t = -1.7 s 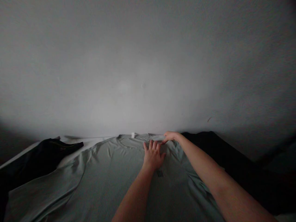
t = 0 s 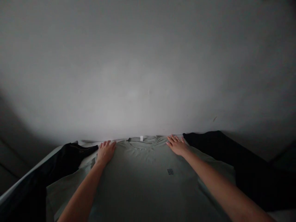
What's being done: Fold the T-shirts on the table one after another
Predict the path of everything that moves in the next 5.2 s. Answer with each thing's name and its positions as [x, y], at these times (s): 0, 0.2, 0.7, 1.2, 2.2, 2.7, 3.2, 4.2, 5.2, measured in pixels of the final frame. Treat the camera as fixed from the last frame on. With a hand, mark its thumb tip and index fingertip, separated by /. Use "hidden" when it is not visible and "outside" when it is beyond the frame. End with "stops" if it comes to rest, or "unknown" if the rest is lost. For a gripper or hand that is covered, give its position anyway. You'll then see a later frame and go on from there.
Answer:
left hand: [116, 146]/[117, 142] [125, 153]/[127, 145] [133, 165]/[133, 155] [92, 216]/[100, 193] unknown
right hand: [167, 143]/[168, 137] [158, 147]/[158, 140] [150, 158]/[154, 150] [195, 185]/[197, 171] outside outside outside outside [204, 207]/[205, 187]

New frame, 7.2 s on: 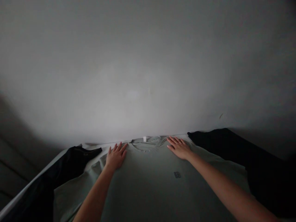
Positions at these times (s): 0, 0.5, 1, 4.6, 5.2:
light grey-green T-shirt: [148, 197] [148, 197] [148, 197] [172, 208] [167, 190]
left hand: [126, 151]/[127, 144] [126, 189]/[123, 172] outside outside [115, 159]/[118, 156]
right hand: [168, 146]/[168, 138] [167, 197]/[163, 175] outside/[198, 214] [141, 160]/[143, 159] [145, 172]/[146, 163]

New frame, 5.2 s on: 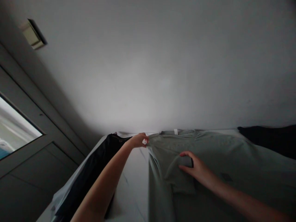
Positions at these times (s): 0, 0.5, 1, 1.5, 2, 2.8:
light grey-green T-shirt: [201, 188] [202, 189] [203, 193] [204, 193] [201, 192] [203, 200]
left hand: [145, 148]/[148, 145] [153, 137]/[154, 137] [157, 140]/[156, 139] [152, 134]/[154, 134] [152, 136]/[155, 135] [159, 145]/[160, 140]
right hand: [180, 165]/[180, 156] [185, 160]/[183, 154] [189, 170]/[184, 159] [180, 164]/[179, 159] [160, 139]/[159, 137] [177, 157]/[183, 156]

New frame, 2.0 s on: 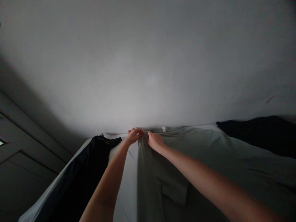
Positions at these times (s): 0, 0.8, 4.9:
light grey-green T-shirt: [187, 186] [189, 194] outside
left hand: [141, 135]/[144, 135] [147, 145]/[149, 139] [243, 140]/[252, 139]
right hand: [149, 138]/[148, 136] [165, 155]/[171, 153] unknown

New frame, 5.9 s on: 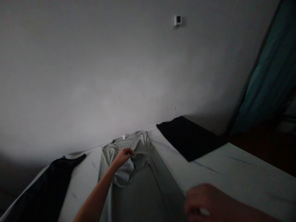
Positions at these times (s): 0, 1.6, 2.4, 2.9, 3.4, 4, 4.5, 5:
light grey-green T-shirt: [136, 188] [135, 180] [136, 182] [136, 177] stops
left hand: [129, 157]/[133, 156] [132, 157]/[134, 154] [129, 157]/[131, 156] [139, 138]/[137, 138] [138, 139]/[136, 139] stops

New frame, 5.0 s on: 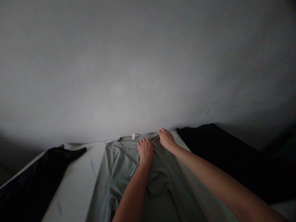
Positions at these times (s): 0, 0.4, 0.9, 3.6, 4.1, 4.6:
light grey-green T-shirt: [141, 195] [141, 198] [141, 198] outside outside [140, 211]
left hand: [150, 143]/[148, 141] [150, 143]/[148, 142] [158, 160]/[154, 153] unknown
right hand: [161, 136]/[158, 136] [152, 144]/[152, 138] [168, 199]/[166, 175] unknown

